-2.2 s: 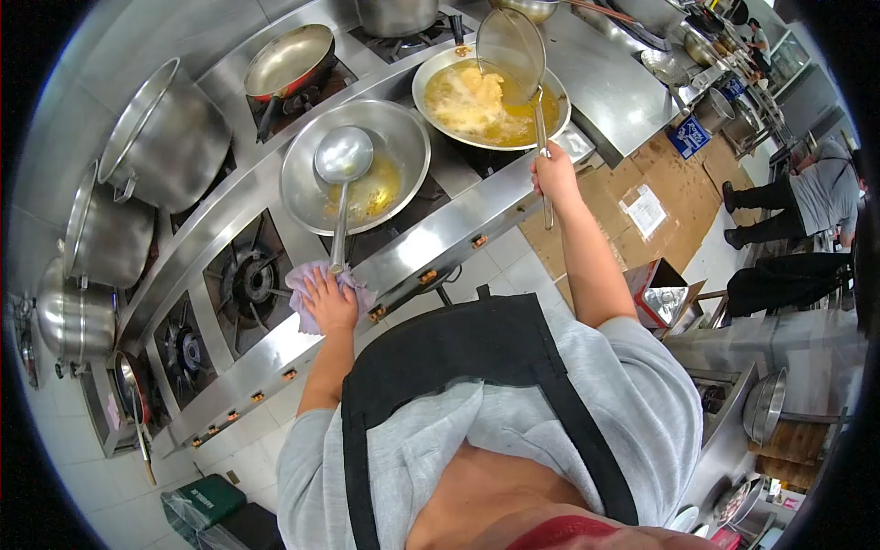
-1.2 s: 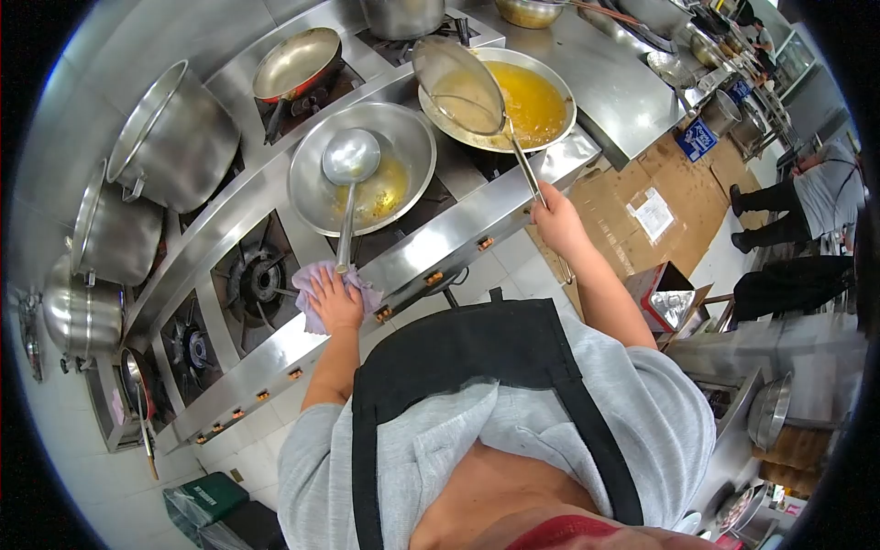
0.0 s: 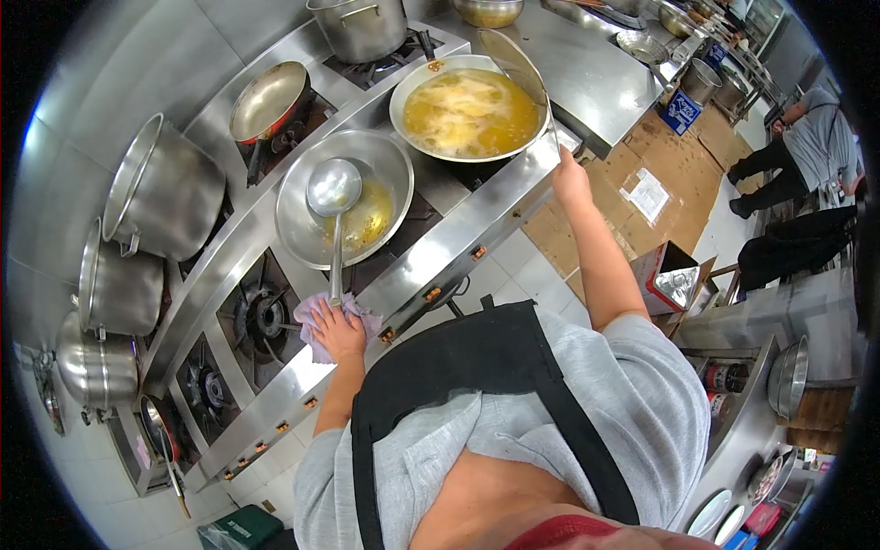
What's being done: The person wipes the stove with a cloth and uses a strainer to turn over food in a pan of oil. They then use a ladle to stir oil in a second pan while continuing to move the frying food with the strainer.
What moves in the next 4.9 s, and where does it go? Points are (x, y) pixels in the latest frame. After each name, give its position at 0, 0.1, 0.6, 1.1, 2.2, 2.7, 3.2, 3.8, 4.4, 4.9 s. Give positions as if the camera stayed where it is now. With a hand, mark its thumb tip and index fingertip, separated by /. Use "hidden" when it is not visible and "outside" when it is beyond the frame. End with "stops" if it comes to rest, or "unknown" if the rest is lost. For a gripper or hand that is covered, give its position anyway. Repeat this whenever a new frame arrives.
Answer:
wire mesh strainer: (514, 66) (519, 72) (529, 90) (530, 61) (512, 111) (502, 80) (514, 47) (516, 73) (464, 100) (461, 61)
batch of battered food pieces: (462, 111) (462, 111) (457, 112) (450, 114) (438, 113) (461, 108) stops
left hand: (349, 312)/(334, 300) (350, 312)/(335, 300) (349, 311)/(333, 296) (349, 311)/(333, 298) (349, 312)/(331, 295) (349, 312)/(329, 295) (349, 311)/(331, 299) (309, 311)/(322, 306) (334, 254)/(362, 251) (359, 257)/(363, 255)
right hand: (560, 164)/(563, 143) (558, 163)/(559, 143) (548, 165)/(548, 162) (559, 157)/(554, 148) (543, 176)/(541, 172) (548, 174)/(548, 169) (576, 138)/(571, 134) (626, 134)/(610, 128) (566, 154)/(553, 152) (552, 142)/(539, 132)

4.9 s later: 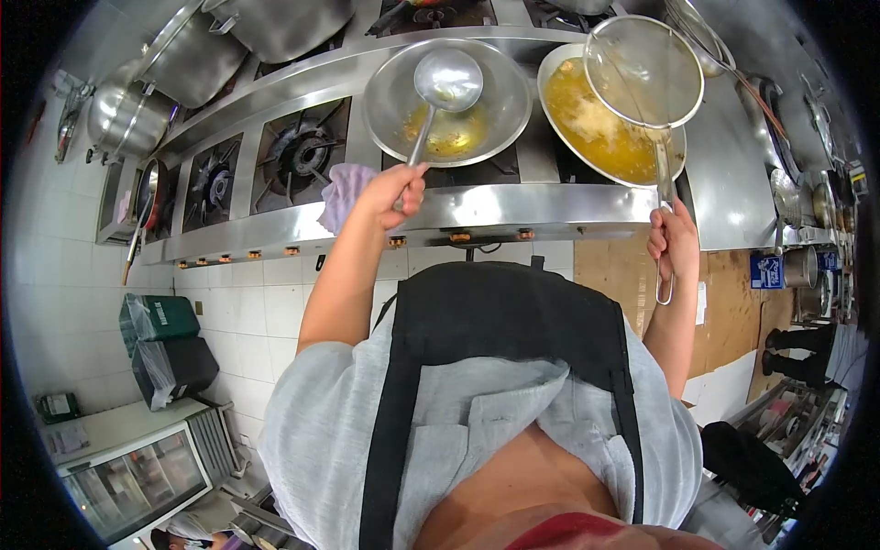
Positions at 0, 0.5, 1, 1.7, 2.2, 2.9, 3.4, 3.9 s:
wire mesh strainer: (643, 73) (572, 27) (479, 46) (658, 64) (626, 83) (618, 93) (615, 98) (584, 55)
steel ladle: (441, 95) (419, 88) (412, 104) (443, 109) (440, 89) (454, 90) (449, 89) (424, 99)
batch of battered food pieces: (598, 113) (598, 113) (598, 113) (598, 113) (619, 132) (646, 130) (647, 119) (647, 119)
left hand: (423, 164)/(428, 164) (384, 222)/(381, 203) (386, 242)/(382, 224) (409, 167)/(423, 169) (407, 188)/(410, 183) (417, 186)/(417, 186) (412, 193)/(414, 189) (394, 206)/(395, 204)
right hand: (663, 208)/(660, 190) (614, 198)/(616, 171) (563, 195)/(560, 162) (660, 201)/(662, 179) (620, 177)/(619, 170) (611, 179)/(609, 177) (631, 206)/(632, 203) (613, 210)/(611, 182)

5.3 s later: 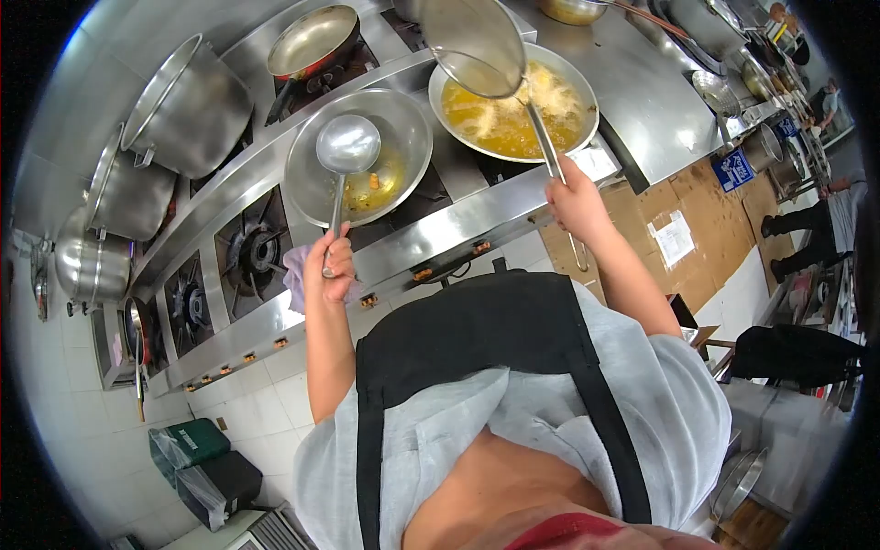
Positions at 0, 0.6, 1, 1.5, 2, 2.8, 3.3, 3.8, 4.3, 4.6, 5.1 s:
wire mesh strainer: (474, 45) (480, 100) (525, 64) (581, 43) (575, 47) (512, 98) (472, 98) (486, 41) (552, 59) (586, 53) (572, 64)
purple cloth: (308, 276) (308, 276) (317, 279) (401, 248) (429, 231) (318, 284) stops
batch of battered food pieces: (536, 96) (536, 96) (536, 96) (536, 96) (536, 96) (524, 99) stops
left hand: (327, 228)/(343, 221) (312, 243)/(326, 245) (345, 258)/(315, 251) (436, 264)/(426, 237) (453, 256)/(456, 231) (336, 283)/(311, 263) (340, 274)/(311, 261) (334, 265)/(306, 252) stops
right hand: (553, 178)/(549, 148) (576, 221)/(571, 192) (600, 194)/(599, 166) (616, 171)/(619, 146) (616, 162)/(618, 141) (586, 216)/(578, 194) (534, 195)/(534, 192) (535, 143)/(535, 139) (577, 180)/(572, 171) (599, 185)/(597, 164) (595, 178)/(603, 159)

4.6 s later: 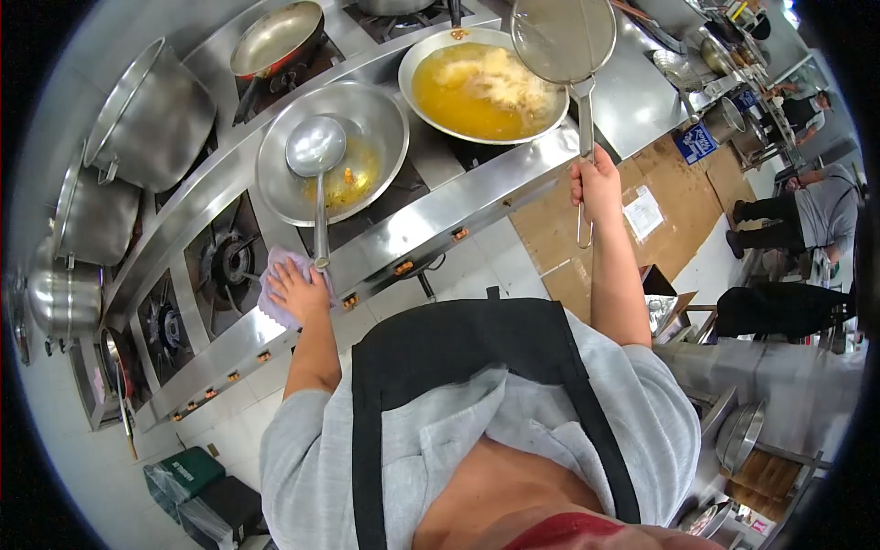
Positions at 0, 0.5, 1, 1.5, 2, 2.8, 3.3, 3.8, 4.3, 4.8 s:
wire mesh strainer: (562, 34) (545, 46) (529, 67) (505, 59) (479, 60) (528, 45) (534, 64) (482, 61) (464, 49) (489, 47)
batch of battered food pieces: (503, 80) (503, 80) (484, 85) (465, 89) (459, 97) (471, 103) (471, 103) (460, 97) (461, 95) (474, 103)
right hand: (581, 159)/(577, 140) (573, 154)/(579, 136) (540, 153)/(538, 150) (527, 153)/(524, 147) (538, 177)/(540, 157) (570, 178)/(576, 156) (541, 156)/(538, 149) (510, 141)/(512, 137) (515, 140)/(515, 140) (537, 156)/(538, 138)

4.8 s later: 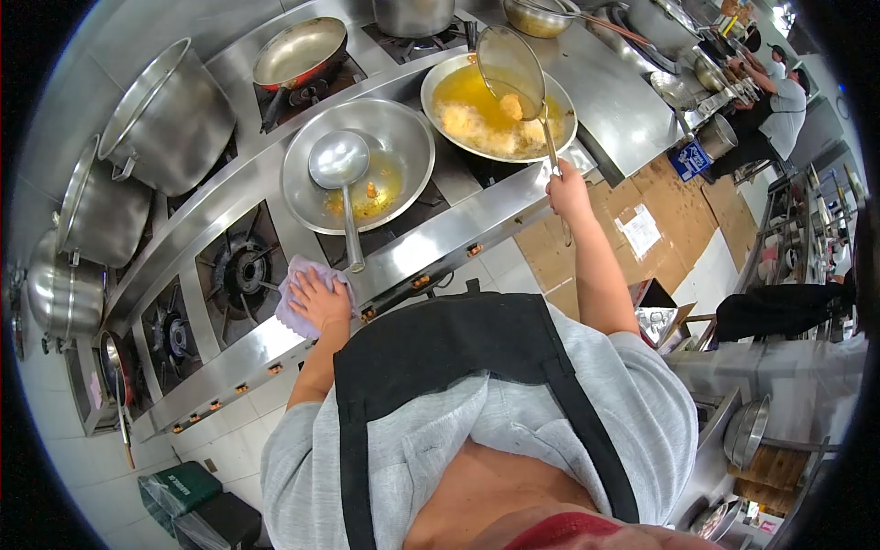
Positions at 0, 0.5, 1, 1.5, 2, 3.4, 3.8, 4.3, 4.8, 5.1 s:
wire mesh strainer: (510, 71) (540, 67) (558, 95) (516, 95) (504, 79) (556, 95) (531, 99) (505, 82) (497, 72) (524, 66)
batch of battered food pieces: (495, 124) (499, 127) (497, 122) (490, 120) (488, 119) (499, 125) (495, 120) (478, 115) (486, 118) (488, 122)
right hand: (553, 173)/(553, 157) (569, 172)/(573, 154) (566, 179)/(564, 174) (531, 167)/(531, 165) (535, 169)/(533, 167) (573, 186)/(571, 180) (536, 173)/(535, 173) (523, 159)/(522, 157) (536, 167)/(532, 161) (547, 168)/(543, 156)

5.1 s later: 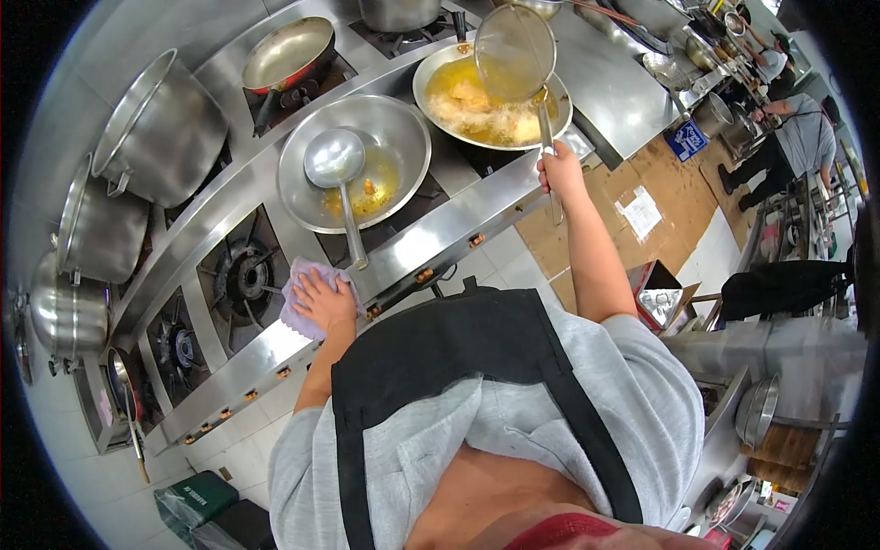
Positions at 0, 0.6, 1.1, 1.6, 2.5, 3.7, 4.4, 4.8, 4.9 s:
wire mesh strainer: (516, 52) (544, 80) (523, 91) (530, 73) (553, 17) (348, 122) (406, 65) (534, 60) (548, 61)
right hand: (545, 154)/(541, 142) (569, 171)/(569, 163) (542, 166)/(539, 166) (548, 156)/(546, 154) (568, 146)/(564, 136) (478, 229)/(471, 204) (484, 212)/(477, 188) (577, 184)/(581, 159) (585, 181)/(589, 158)

